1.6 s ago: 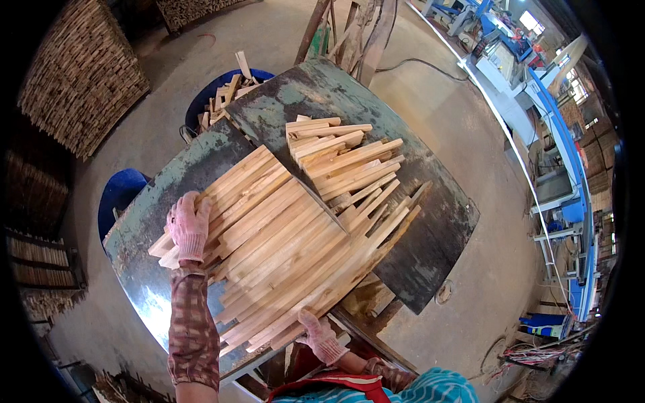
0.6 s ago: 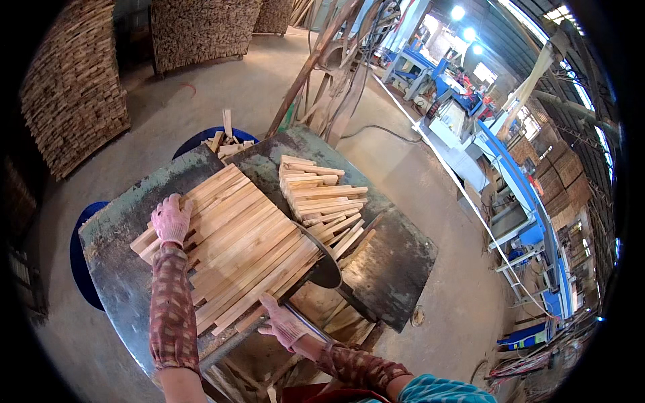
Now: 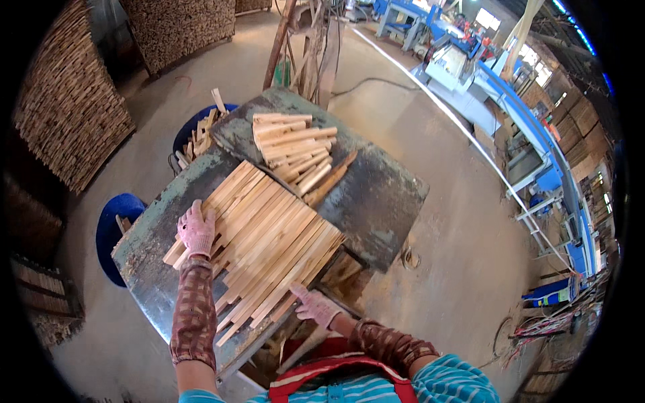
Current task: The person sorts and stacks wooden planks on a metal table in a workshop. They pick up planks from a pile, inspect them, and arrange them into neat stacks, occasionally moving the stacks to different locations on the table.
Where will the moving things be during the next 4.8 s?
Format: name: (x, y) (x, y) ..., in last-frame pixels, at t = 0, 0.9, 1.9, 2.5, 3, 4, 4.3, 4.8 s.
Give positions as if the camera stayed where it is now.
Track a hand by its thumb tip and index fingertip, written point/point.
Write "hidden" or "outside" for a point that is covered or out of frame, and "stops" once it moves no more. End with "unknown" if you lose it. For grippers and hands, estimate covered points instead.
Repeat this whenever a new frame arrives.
row of long wooden planks: (260, 242) (273, 243) (273, 243) (273, 243) (273, 243) (239, 227) (250, 227) (265, 229)
sliding metal saw table: (202, 257) (212, 256) (212, 256) (212, 256) (212, 256) (198, 231) (203, 231) (208, 243)
long wide wooden plank: hidden (306, 296) (320, 282) (217, 183) (236, 191) (202, 184) (211, 187) (224, 197)
left hand: (210, 212)/(198, 203) (243, 337)/(236, 328) (280, 319)/(274, 308) (188, 210)/(188, 199) (217, 212)/(218, 204) (194, 187)/(197, 182) (201, 189)/(203, 186) (215, 202)/(212, 203)
right hand: (294, 288)/(294, 294) (353, 234)/(348, 234) (383, 237)/(365, 235) (371, 263)/(362, 265) (367, 284)/(360, 289) (281, 289)/(280, 298) (300, 289)/(299, 293) (344, 241)/(346, 235)

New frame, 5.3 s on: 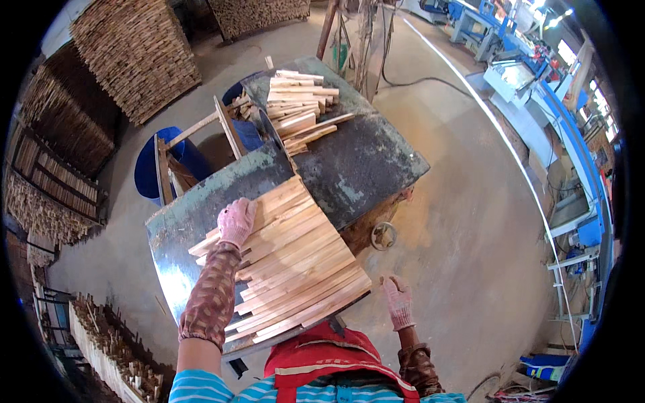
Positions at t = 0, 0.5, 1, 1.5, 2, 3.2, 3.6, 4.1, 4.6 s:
row of long wooden planks: (287, 262) (289, 259) (294, 231) stops
sliding metal saw table: (232, 247) (231, 244) (243, 221) stops
long wide wooden plank: (257, 207) (259, 206) (264, 202) (269, 198) (273, 193) stops
narrow smooth wooden plank: (321, 125) (321, 125) (321, 125) (321, 125) (321, 125) (322, 117) (331, 104) (350, 141) (360, 146)
plank with long dark crack: hidden hidden hidden hidden hidden hidden (292, 106) (299, 92) (303, 71)
left hand: (255, 203)/(248, 208) (258, 207)/(252, 212) (228, 233)/(219, 231) (226, 237)/(220, 240) (307, 238)/(293, 230) (362, 138)/(355, 145) (350, 110)/(344, 114) (368, 144)/(366, 148) (353, 125)/(346, 136)
right hand: (386, 279)/(382, 278) (390, 280)/(388, 275) (412, 212)/(405, 216) (410, 171)/(405, 178) (390, 190)/(387, 198) (342, 114)/(340, 123) (325, 106)/(324, 111) (321, 88)/(318, 93) (328, 74)/(326, 80)

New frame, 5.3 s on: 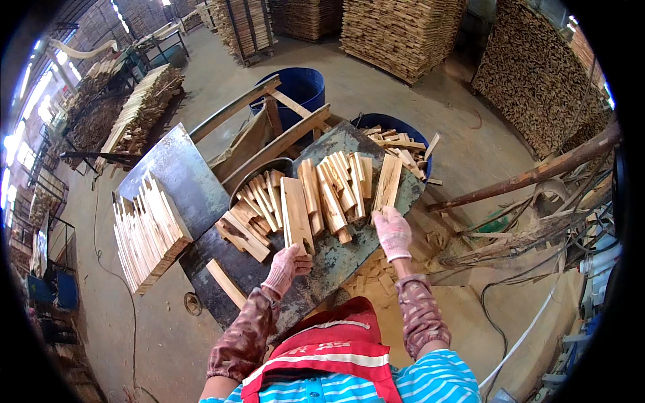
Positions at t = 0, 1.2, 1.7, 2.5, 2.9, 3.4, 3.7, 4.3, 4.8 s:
short knotty plank: (296, 216) (295, 231) (297, 238) (297, 251) (304, 276) stops
pale split plank: (311, 196) (308, 236) (324, 242) (326, 251) (326, 251) (326, 251) (326, 251) (326, 251) hidden
short wide plank: hidden (344, 218) (344, 218) (346, 220) (308, 246) (314, 245) stops
short plank with dark knot: hidden hidden hidden hidden (333, 202) (334, 200) (289, 243) (279, 267) (279, 271)
pale narrow plank: hidden hidden hidden hidden hidden hidden (330, 204) (323, 189) (324, 194)
brown plank with bark scar: hidden hidden hidden hidden hidden hidden hidden (299, 191) (315, 188)
left hand: (298, 244)/(305, 250) (306, 258)/(310, 254) (302, 260)/(305, 257) (299, 272)/(303, 268) (308, 295)/(311, 290) (296, 286)/(298, 281) (302, 271)/(309, 262) (285, 289)/(286, 280) (286, 293)/(286, 286)
right hand: (378, 212)/(385, 210) (315, 273)/(324, 251) (339, 262)/(333, 259) (357, 242)/(353, 240) (335, 259)/(339, 246) (344, 218)/(347, 215) (322, 270)/(323, 264) (333, 210)/(339, 204) (319, 201)/(321, 199)

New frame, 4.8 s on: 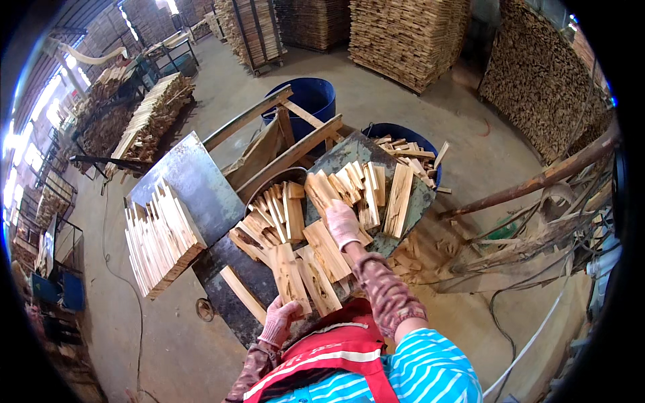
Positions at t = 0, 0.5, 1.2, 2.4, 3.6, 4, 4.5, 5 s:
short plank with dark knot: (289, 280) (289, 263) (270, 285) (265, 283) (255, 286) (246, 294) stops
brown plank with bark scar: (322, 198) (333, 217) (329, 236) stops
short pale plank: (293, 214) (293, 214) (292, 212) (265, 275) (258, 281) (254, 293) (257, 297) (257, 297)
pale knotted plank: hidden hidden hidden (366, 196) (366, 196) (360, 200) (366, 216) (370, 209)
left hand: (296, 302)/(296, 294) (296, 288)/(295, 275) (284, 304)/(282, 297) (276, 293)/(275, 284) (259, 303)/(259, 299) (250, 312)/(245, 307) (246, 330)/(238, 322) (258, 263)/(242, 257)
right hand: (327, 211)/(328, 210) (349, 231)/(342, 229) (285, 239)/(298, 221) (293, 289)/(291, 280) (342, 227)/(347, 216) (358, 225)/(358, 224) (375, 233)/(372, 226) (371, 237)/(377, 229)

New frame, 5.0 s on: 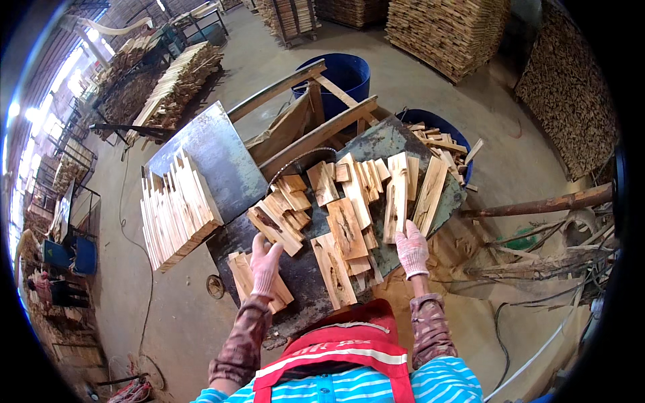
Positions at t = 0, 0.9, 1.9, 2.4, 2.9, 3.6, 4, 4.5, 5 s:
plank with long dark crack: (430, 196) (425, 197) (416, 211) (462, 172) (416, 257) (447, 170) (421, 201) (404, 206) (404, 198)
short knotty plank: (334, 271) (334, 271) (334, 271) (334, 271) (350, 214) hidden hidden hidden hidden
brown plank with bark scar: (347, 229) (347, 229) (377, 213) (428, 169) (428, 169) hidden hidden hidden hidden
pale knotted plank: (400, 201) (385, 208) (399, 192) hidden hidden hidden hidden hidden hidden
pile of wood offcuts: (333, 193) (343, 194) (349, 186) (429, 146) stops
small wooden block: hidden (264, 210) (264, 210) (264, 210) (264, 210) (264, 210) (264, 210) (268, 205) (421, 111)
left hand: (276, 246)/(260, 237) (310, 215)/(277, 203) (344, 198)/(312, 179) (383, 145)/(368, 125) (347, 245)/(325, 213) (403, 176)/(392, 157) (297, 244)/(278, 232) (280, 209)/(264, 207) (375, 166)/(354, 158)
right hand: (398, 231)/(405, 223) (405, 226)/(425, 216) (401, 228)/(410, 219) (455, 182)/(453, 173) (402, 285)/(405, 265) (450, 181)/(441, 174) (423, 214)/(419, 205) (408, 242)/(423, 227) (397, 239)/(416, 220)

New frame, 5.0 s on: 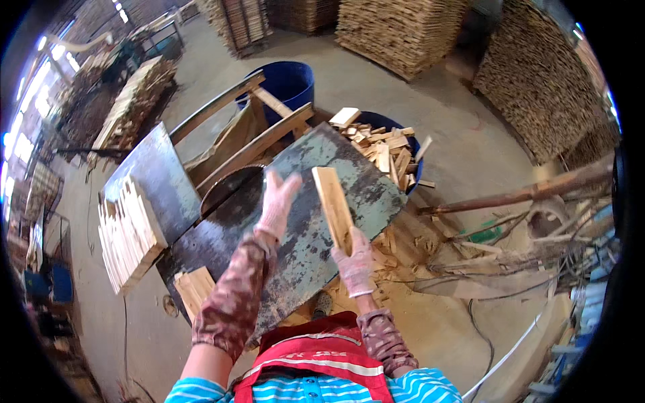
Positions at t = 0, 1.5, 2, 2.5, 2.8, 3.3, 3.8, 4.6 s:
narrow smooth wooden plank: (186, 300) (186, 300) (185, 309) (176, 320) (141, 311) (102, 269) (89, 236) (64, 224)
short plank with dark knot: (199, 290) (199, 290) (205, 293) (204, 293) (181, 292) (134, 262) (125, 258) hidden
short pale plank: hidden (213, 295) (216, 288) (213, 286) (191, 289) (139, 258) (130, 254) hidden
rough-ended wooden slat: hidden hidden hidden hidden (149, 223) (149, 223) (147, 213) (116, 176)
left hand: (298, 180)/(282, 172) (173, 315)/(172, 308) (222, 315)/(202, 312) (214, 317)/(220, 310) (198, 326)/(188, 304) (135, 294)/(139, 277) (113, 257)/(116, 247) (113, 211)/(106, 184)
right hand: (332, 251)/(352, 230) (322, 285)/(317, 281) (221, 316)/(222, 288) (207, 310)/(220, 287) (183, 318)/(188, 293) (128, 283)/(139, 254) (119, 218)/(124, 205) (69, 181)/(69, 179)

